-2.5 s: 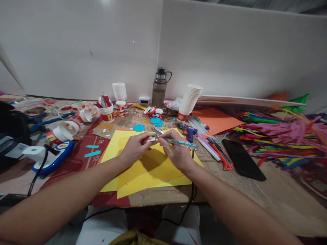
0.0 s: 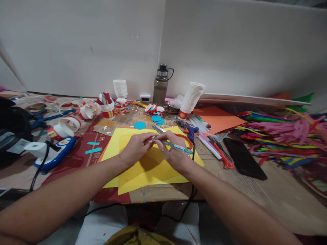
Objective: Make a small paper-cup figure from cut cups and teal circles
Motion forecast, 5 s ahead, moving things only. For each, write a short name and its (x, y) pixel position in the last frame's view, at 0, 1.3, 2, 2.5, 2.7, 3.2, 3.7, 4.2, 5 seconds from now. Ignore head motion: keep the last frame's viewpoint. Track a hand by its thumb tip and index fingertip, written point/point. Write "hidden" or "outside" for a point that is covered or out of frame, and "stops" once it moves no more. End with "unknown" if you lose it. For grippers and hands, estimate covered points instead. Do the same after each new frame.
teal pen: (175, 146) (169, 145) (179, 146) (174, 149) (171, 151) (167, 152) (161, 146) (188, 151) (186, 151)
white cut cup base: (154, 140) (148, 129) (158, 138) (156, 144) (154, 142) (154, 144) (152, 138) stops
red cup base with teal circle and strips: (152, 137) (150, 124) (159, 131) (156, 139) (155, 139) (154, 141) (153, 135) stops
left hand: (155, 141)/(160, 137) (146, 124)/(148, 122) (158, 140)/(155, 131) (158, 147)/(159, 140) (155, 146)/(158, 144) (157, 146)/(157, 145) (156, 141)/(154, 139) stops
right hand: (157, 140)/(158, 141) (152, 140)/(156, 128) (162, 140)/(165, 129) (161, 147)/(160, 136) (160, 149)/(158, 139) (161, 136)/(158, 139) (163, 139)/(167, 130) (167, 138)/(169, 137) (163, 140)/(166, 140)

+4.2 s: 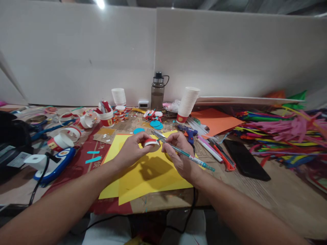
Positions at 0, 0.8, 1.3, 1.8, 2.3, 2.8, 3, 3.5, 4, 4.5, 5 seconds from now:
teal pen: (187, 155) (185, 156) (185, 155) (186, 153) (185, 153) (185, 152) (185, 152) (189, 151) (195, 151) (204, 153) (200, 157)
white cut cup base: (152, 144) (151, 145) (151, 145) (152, 144) (152, 144) (152, 145) (152, 145) (152, 144) (151, 143) (145, 140) (143, 137)
red cup base with teal circle and strips: (150, 141) (151, 142) (151, 142) (151, 141) (151, 141) (151, 142) (151, 142) (151, 140) (149, 140) (142, 139) (143, 135)
left hand: (155, 146)/(152, 144) (155, 147)/(153, 145) (154, 147)/(153, 145) (154, 145)/(152, 144) (154, 146)/(152, 144) (154, 147)/(153, 144) (154, 147)/(153, 144) (154, 145)/(152, 142) (153, 141)/(150, 138) (147, 136)/(145, 135) (147, 133)/(147, 132)
right hand: (166, 143)/(168, 143) (162, 146)/(165, 146) (162, 147)/(165, 147) (164, 144)/(167, 146) (164, 144)/(167, 146) (164, 144)/(167, 146) (164, 144)/(167, 147) (167, 142)/(169, 146) (173, 136)/(173, 136) (205, 146)/(197, 142) (184, 136)/(181, 134)

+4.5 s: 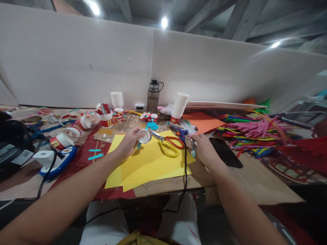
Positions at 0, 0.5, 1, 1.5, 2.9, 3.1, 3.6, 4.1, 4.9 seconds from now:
yellow and red scissors: (163, 140) (163, 140) hidden hidden (162, 138) (162, 139) (161, 135) (159, 135) (153, 135)
white cut cup base: (145, 137) (143, 134) (147, 135) (152, 136) (145, 129) (139, 123) (137, 118) (138, 120) (132, 115)
red cup base with teal circle and strips: (143, 135) (144, 132) (146, 133) (143, 138) (141, 150) stops
left hand: (147, 133)/(145, 133) (146, 131)/(146, 131) (150, 133)/(153, 131) (145, 130)/(150, 133) (143, 128)/(146, 125) (135, 122)/(138, 120) (133, 119)/(136, 117) (135, 121)/(136, 118) (131, 116)/(131, 108)
right hand: (194, 142)/(188, 139) (178, 133)/(174, 132) (153, 136)/(152, 136) (157, 136)/(158, 137) (162, 135)/(163, 134) (167, 145)/(168, 140) (165, 142)/(164, 133) unknown

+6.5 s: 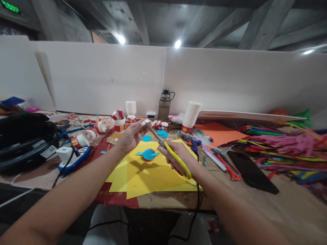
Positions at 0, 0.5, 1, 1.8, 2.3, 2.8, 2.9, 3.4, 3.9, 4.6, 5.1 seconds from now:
yellow and red scissors: (161, 142) (161, 142) (160, 143) (161, 142) (161, 143) (161, 143) (161, 143) (161, 143) (157, 149) (169, 132) (166, 137)
white cut cup base: (145, 122) (145, 122) (145, 123) (144, 124) (145, 125) (145, 124) (145, 124) (143, 126) (137, 126) (141, 129) (141, 131)
left hand: (143, 122)/(146, 121) (143, 123)/(147, 121) (142, 123)/(146, 121) (141, 123)/(146, 122) (141, 124)/(147, 122) (142, 123)/(148, 123) (142, 123)/(148, 122) (147, 127)/(147, 125) (141, 123)/(140, 123) (145, 128)/(146, 127) (145, 128)/(144, 128)
right hand: (158, 147)/(163, 154) (158, 148)/(162, 154) (157, 152)/(160, 154) (159, 148)/(164, 157) (159, 149)/(164, 156) (160, 149)/(165, 158) (161, 149)/(165, 158) (160, 148)/(160, 156) (157, 153)/(156, 157) (168, 140)/(169, 133) (168, 146)/(166, 136)

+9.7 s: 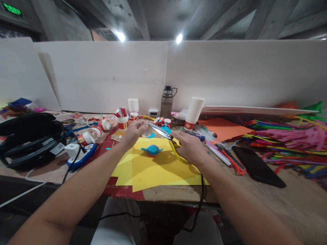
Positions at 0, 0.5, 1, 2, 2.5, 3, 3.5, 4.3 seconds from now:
white cut cup base: (145, 128) (145, 130) (144, 132) (144, 132) (149, 124) (150, 122) stops
left hand: (149, 125)/(149, 128) (149, 127)/(149, 129) (149, 126)/(147, 129) (147, 126)/(147, 127) (148, 125)/(151, 122) stops
right hand: (174, 143)/(169, 134) (173, 144)/(168, 136) (175, 144)/(168, 136) (175, 144)/(168, 137) (169, 142)/(169, 142) (167, 146)/(169, 150) stops

